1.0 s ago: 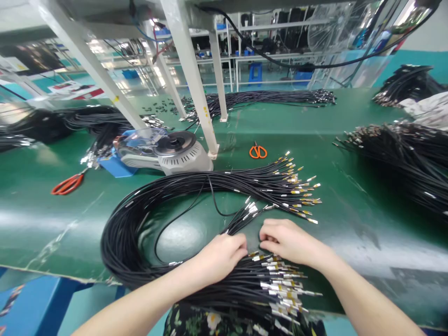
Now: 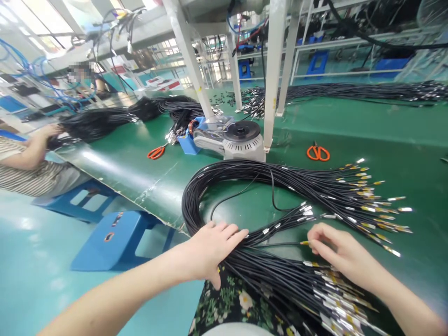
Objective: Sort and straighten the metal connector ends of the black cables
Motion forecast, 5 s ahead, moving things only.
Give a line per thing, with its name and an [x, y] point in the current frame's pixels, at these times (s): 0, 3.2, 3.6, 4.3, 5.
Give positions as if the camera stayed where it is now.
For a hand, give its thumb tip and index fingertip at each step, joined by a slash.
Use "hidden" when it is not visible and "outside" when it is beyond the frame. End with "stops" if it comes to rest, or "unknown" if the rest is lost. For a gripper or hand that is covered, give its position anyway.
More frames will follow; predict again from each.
single black cable with metal connectors: [213, 209] [234, 239] [229, 233] [232, 235] [230, 231]
left hand: [223, 276]/[250, 233] [241, 283]/[249, 252] [231, 263]/[252, 254] [240, 270]/[247, 266] [252, 263]/[264, 251]
right hand: [310, 239]/[315, 248] [418, 243]/[421, 249] [428, 263]/[431, 268] [253, 248]/[255, 248] unknown

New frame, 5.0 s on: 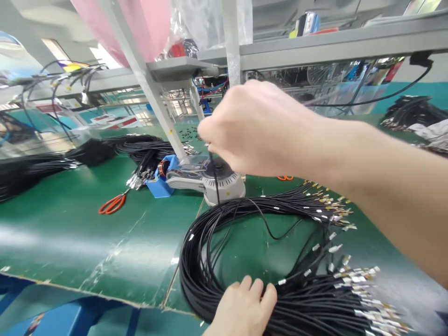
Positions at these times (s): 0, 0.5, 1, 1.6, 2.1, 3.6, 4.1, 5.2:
large U-shaped bundle of black cables: [195, 252] [195, 252] [195, 252] [216, 223] [225, 209] [205, 243] [205, 271] [194, 259]
single black cable with metal connectors: [230, 279] [228, 276] [245, 236] hidden hidden hidden hidden [213, 262]
left hand: [262, 309]/[269, 288] [260, 304]/[267, 295] [267, 332]/[263, 318] [279, 198]/[285, 174] [283, 181]/[281, 182] [240, 140]/[235, 143] [278, 172]/[280, 170] [193, 244]/[201, 219]

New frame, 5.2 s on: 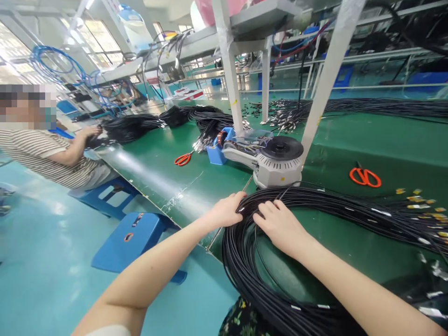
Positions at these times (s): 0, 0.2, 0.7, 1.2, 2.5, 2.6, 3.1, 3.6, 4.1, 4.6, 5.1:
large U-shaped bundle of black cables: [237, 229] [234, 232] [234, 231] [234, 228] [235, 221] [235, 221] [240, 220] [252, 240] stops
single black cable with metal connectors: [256, 238] [256, 238] [256, 238] [256, 238] hidden hidden [267, 214] [267, 204] [262, 197] [296, 213] [296, 219]
left hand: [238, 215]/[248, 196] [237, 214]/[247, 198] [235, 213]/[246, 197] [235, 202]/[245, 189] [249, 209]/[260, 185] [249, 210]/[260, 185] [251, 213]/[259, 185] [263, 207]/[264, 199] [270, 183]/[266, 188] [325, 172]/[326, 180] [309, 220]/[314, 202]
right hand: [263, 219]/[259, 219] [274, 228]/[269, 230] [259, 212]/[261, 215] [264, 206]/[259, 202] [259, 205]/[256, 205] [256, 204]/[251, 202] [282, 219]/[279, 221] [289, 206]/[291, 204] [292, 274]/[289, 283] [288, 256]/[278, 246] [313, 209]/[303, 218]

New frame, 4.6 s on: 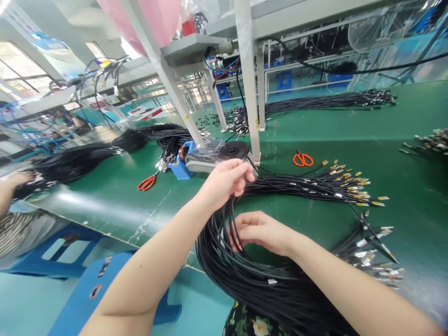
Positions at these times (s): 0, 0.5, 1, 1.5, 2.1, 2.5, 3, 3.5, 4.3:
single black cable with metal connectors: [233, 201] [241, 206] [278, 191] [239, 209] [240, 67] [175, 172] [198, 248] [291, 252] [238, 225]
left hand: [249, 164]/[252, 170] [250, 203]/[254, 188] [269, 223]/[273, 214] [237, 177]/[233, 190] outside [198, 145]/[189, 162] [232, 257]/[219, 284] [336, 304]/[331, 304] [248, 188]/[239, 195]
right hand: [238, 236]/[232, 232] [249, 194]/[246, 203] [275, 142]/[278, 166] [273, 276]/[284, 269] [256, 232]/[247, 238] [349, 244]/[335, 256] [414, 310]/[353, 270] [254, 204]/[259, 219] [256, 257]/[257, 270]

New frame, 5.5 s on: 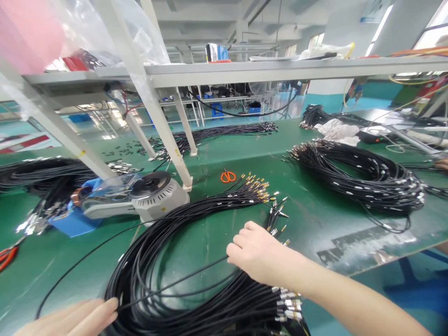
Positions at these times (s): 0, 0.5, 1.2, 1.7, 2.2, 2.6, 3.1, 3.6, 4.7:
large U-shaped bundle of black cables: [133, 275] [133, 275] [133, 275] [133, 275] [133, 275] [133, 275] [133, 266] [133, 257] [133, 257]
single black cable with metal connectors: [122, 307] [139, 293] [59, 317] [59, 310] [69, 283] [229, 241] [81, 276] stops
single black cable with metal connectors: hidden hidden hidden hidden hidden hidden [269, 208] [247, 239] [262, 232]
right hand: [228, 261]/[238, 260] [238, 234]/[247, 237] [248, 223]/[250, 235] [247, 229]/[250, 239] [247, 229]/[249, 239] [291, 198]/[293, 209] [280, 213]/[280, 215] [269, 217]/[267, 219] [274, 213]/[279, 223]

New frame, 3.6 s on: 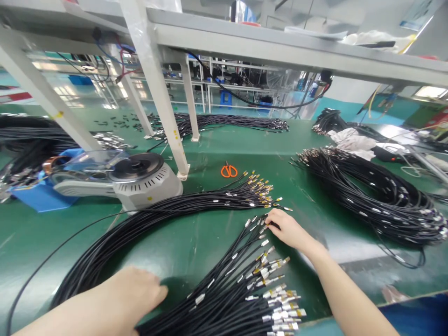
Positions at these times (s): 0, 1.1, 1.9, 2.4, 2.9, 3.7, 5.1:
single black cable with metal connectors: [242, 247] [260, 244] [265, 237] [270, 236] [265, 229] [230, 261] hidden
left hand: [135, 332]/[148, 316] [275, 229]/[275, 241] [281, 232]/[272, 244] unknown
right hand: [270, 226]/[267, 229] [278, 225]/[282, 236] [275, 234]/[278, 241] [277, 235]/[280, 240] [271, 226]/[273, 232] [272, 223]/[275, 229] [269, 250]/[263, 245]

